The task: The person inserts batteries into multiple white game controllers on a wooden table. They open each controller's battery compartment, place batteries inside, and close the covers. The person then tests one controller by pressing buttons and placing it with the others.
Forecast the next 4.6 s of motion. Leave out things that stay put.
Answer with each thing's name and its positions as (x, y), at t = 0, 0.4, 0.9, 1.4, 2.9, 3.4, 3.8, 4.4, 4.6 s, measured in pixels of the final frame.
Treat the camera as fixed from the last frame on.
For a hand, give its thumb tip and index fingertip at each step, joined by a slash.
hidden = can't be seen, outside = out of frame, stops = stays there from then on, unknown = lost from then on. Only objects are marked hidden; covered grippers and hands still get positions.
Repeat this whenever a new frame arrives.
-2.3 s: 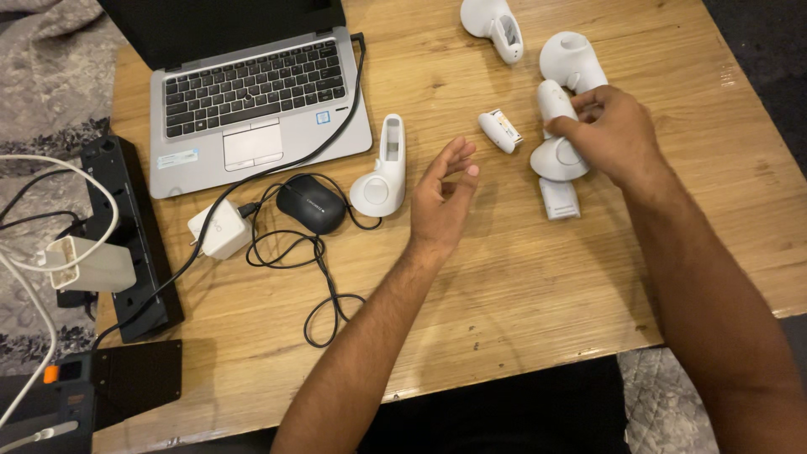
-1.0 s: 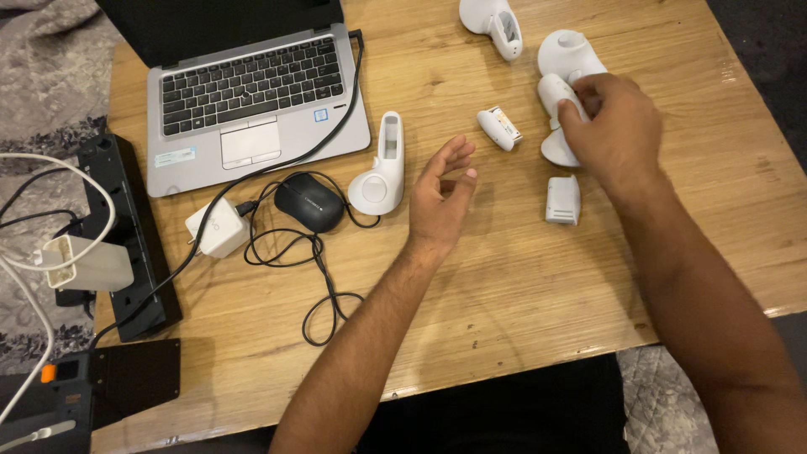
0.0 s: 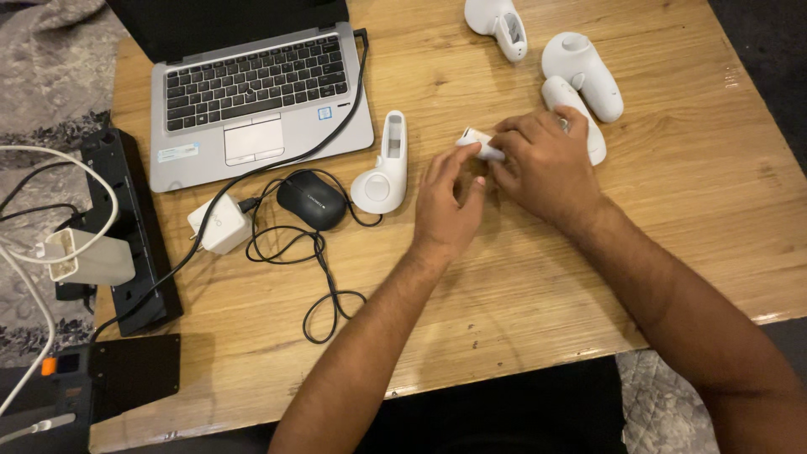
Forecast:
white game controller: (385, 165) (385, 165) (385, 165) (385, 165) (446, 174) (447, 174) (451, 175) (461, 177) (460, 176)
white battery holder with cover: (480, 145) (476, 164) (470, 158) (477, 153) (472, 155) (474, 152) stops
left hand: (479, 183)/(477, 145) (473, 191)/(469, 149) (475, 180)/(467, 155) (480, 175)/(470, 146) (437, 169)/(408, 131) (446, 167)/(437, 130) (457, 169)/(449, 133) (487, 187)/(463, 132) (483, 185)/(462, 132)
right hand: (495, 163)/(499, 143) (487, 178)/(486, 153) (490, 162)/(480, 135) (487, 153)/(484, 128) (483, 153)/(477, 133) (487, 148)/(477, 131) (483, 153)/(481, 126) stops

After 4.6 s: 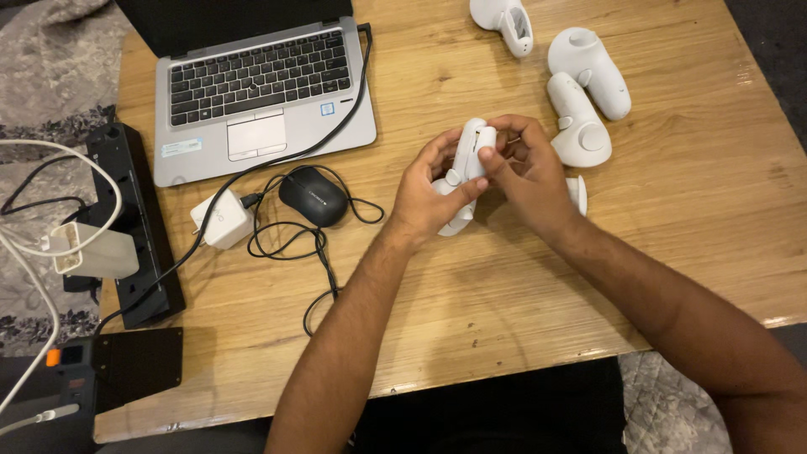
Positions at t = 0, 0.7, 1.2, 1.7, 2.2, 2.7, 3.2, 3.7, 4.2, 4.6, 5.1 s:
white game controller: (577, 120) (577, 120) (577, 120) (577, 120) (577, 120) (577, 120) (577, 120) (577, 120) (585, 114) (570, 99) (572, 89)
white game controller: (463, 175) (464, 176) (464, 176) (453, 168) (441, 158) (470, 156) (499, 141) (517, 124) (511, 125) (515, 118) (535, 104)
left hand: (486, 185)/(466, 131) (477, 183)/(462, 132) (476, 180)/(465, 133) (457, 160)/(431, 121) (437, 142)/(409, 127) (462, 160)/(434, 127) (477, 176)/(473, 140) (479, 178)/(477, 148) (470, 166)/(469, 139) (451, 155)/(450, 128) (454, 157)/(453, 130)
right hand: (483, 154)/(490, 124) (476, 167)/(464, 140) (475, 168)/(466, 139) (466, 174)/(466, 134) (471, 173)/(461, 139) (472, 175)/(478, 129) (501, 149)/(512, 123) (507, 133)/(534, 103) (498, 170)/(523, 110) (499, 160)/(530, 106) (518, 146)/(561, 110)

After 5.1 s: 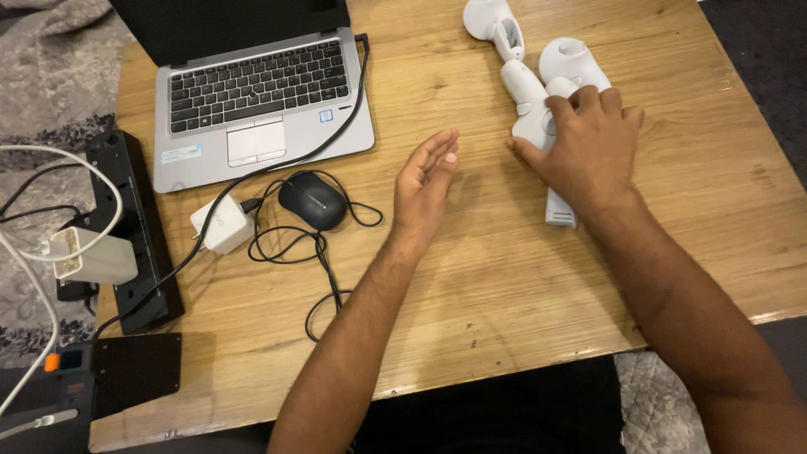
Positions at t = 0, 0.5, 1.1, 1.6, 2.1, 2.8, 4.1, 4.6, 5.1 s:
white game controller: (565, 91) (575, 90) (605, 125) stops
white game controller: (494, 25) (494, 25) (494, 25) (477, 22) (440, 84) (450, 146) (458, 142) (452, 140) (448, 133)
white battery holder with cover: (560, 208) (560, 208) (560, 208) (560, 208) hidden hidden (524, 200) (484, 137) (469, 162)
left hand: (451, 157)/(450, 132) (453, 158)/(451, 132) (454, 160)/(452, 136) (448, 159)/(449, 138) (456, 162)/(455, 135) (449, 171)/(446, 143) (464, 186)/(464, 149) (478, 184)/(470, 143) (473, 181)/(484, 151)
right hand: (513, 147)/(554, 112) (531, 145)/(572, 108) (491, 67)/(531, 22) (478, 56)/(484, 30) (455, 121)/(451, 88) (466, 203)/(466, 158) (510, 198)/(521, 176) (517, 117)/(529, 95) (499, 135)/(490, 143)

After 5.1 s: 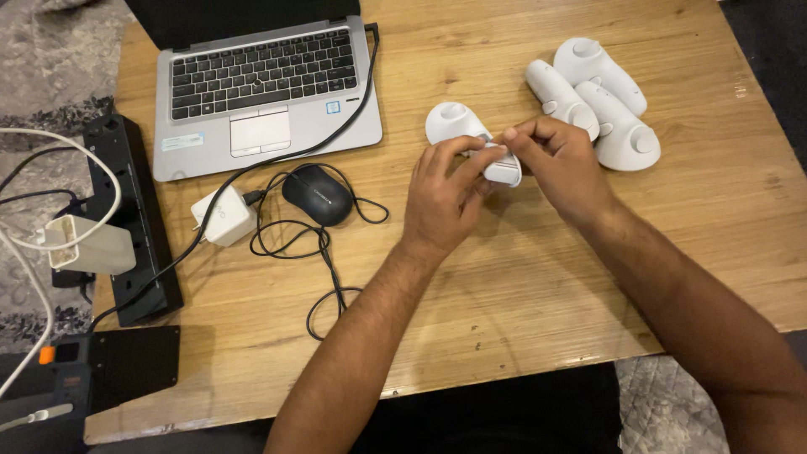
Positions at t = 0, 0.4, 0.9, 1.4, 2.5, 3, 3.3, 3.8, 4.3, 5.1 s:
white game controller: (464, 134) (464, 134) (471, 139) (477, 146) (479, 142) (477, 151) (476, 158) (471, 158) (465, 158) (462, 158)
white battery holder with cover: (502, 165) (476, 149) (505, 141) (504, 153) hidden hidden hidden hidden hidden hidden
left hand: (485, 181)/(498, 151) (476, 160)/(466, 136) (488, 176)/(472, 141) (502, 199)/(484, 143) (496, 195)/(480, 143) (473, 178)/(467, 127) (476, 181)/(471, 135) (474, 178)/(461, 140) stops
right hand: (513, 135)/(502, 143) (490, 173)/(484, 137) (503, 143)/(511, 113) (498, 152)/(505, 127) (494, 154)/(501, 135) (489, 180)/(484, 133) (490, 178)/(477, 140) (486, 178)/(478, 138) (481, 175)/(478, 143) (479, 175)/(476, 144)

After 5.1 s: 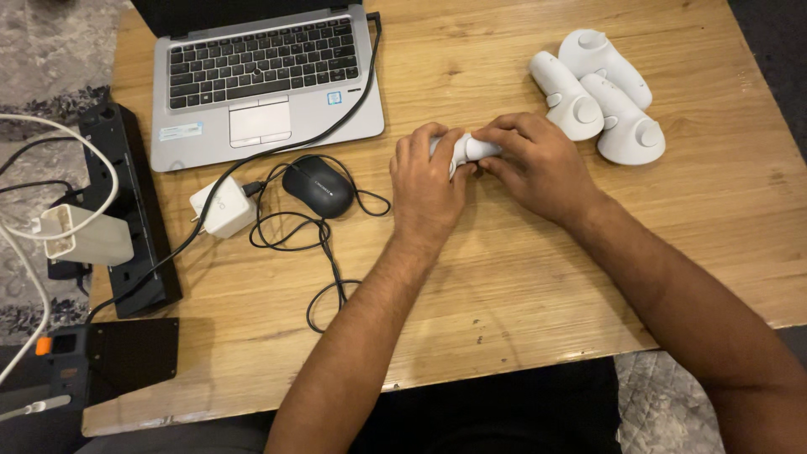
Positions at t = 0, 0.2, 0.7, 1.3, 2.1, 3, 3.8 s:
white game controller: (464, 149) (465, 149) (471, 149) (475, 149) (468, 151) (469, 128) (470, 138)
left hand: (473, 170)/(461, 131) (472, 168)/(460, 131) (473, 167)/(464, 132) (475, 167)/(473, 127) (475, 165)/(456, 128) (462, 152)/(428, 102) (485, 162)/(451, 128)
right hand: (482, 166)/(478, 135) (482, 166)/(479, 134) (483, 169)/(484, 124) (478, 181)/(484, 127) (485, 169)/(482, 132) (492, 147)/(497, 113) (479, 175)/(481, 140)

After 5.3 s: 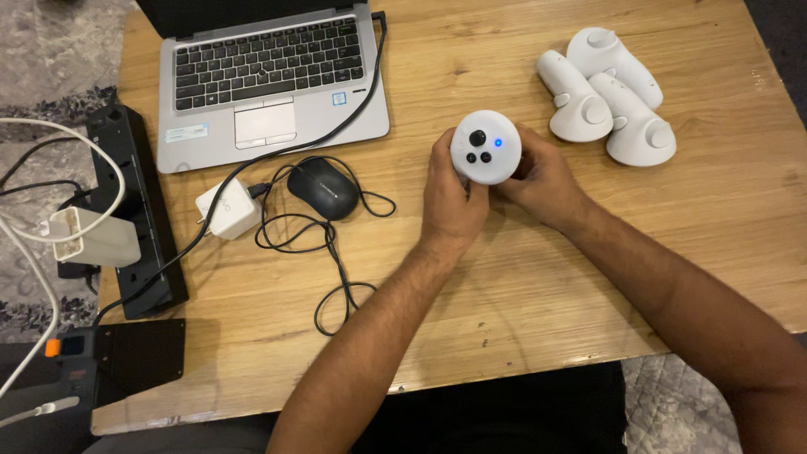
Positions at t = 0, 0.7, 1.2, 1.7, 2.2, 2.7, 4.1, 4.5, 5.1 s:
white game controller: (485, 149) (486, 151) (479, 148) (471, 146) (441, 146) (468, 156) (477, 165) stops
left hand: (484, 169)/(456, 127) (480, 169)/(460, 130) (483, 167)/(461, 127) (488, 167)/(464, 130) (470, 163)/(457, 144) (483, 160)/(483, 154) (490, 167)/(486, 150) (494, 166)/(476, 140) (494, 168)/(467, 129)
right hand: (486, 178)/(483, 132) (482, 186)/(483, 136) (481, 182)/(480, 141) (479, 182)/(482, 149) (472, 201)/(473, 152) (491, 166)/(490, 121) (496, 174)/(481, 135) (499, 169)/(487, 125) (496, 169)/(490, 123)

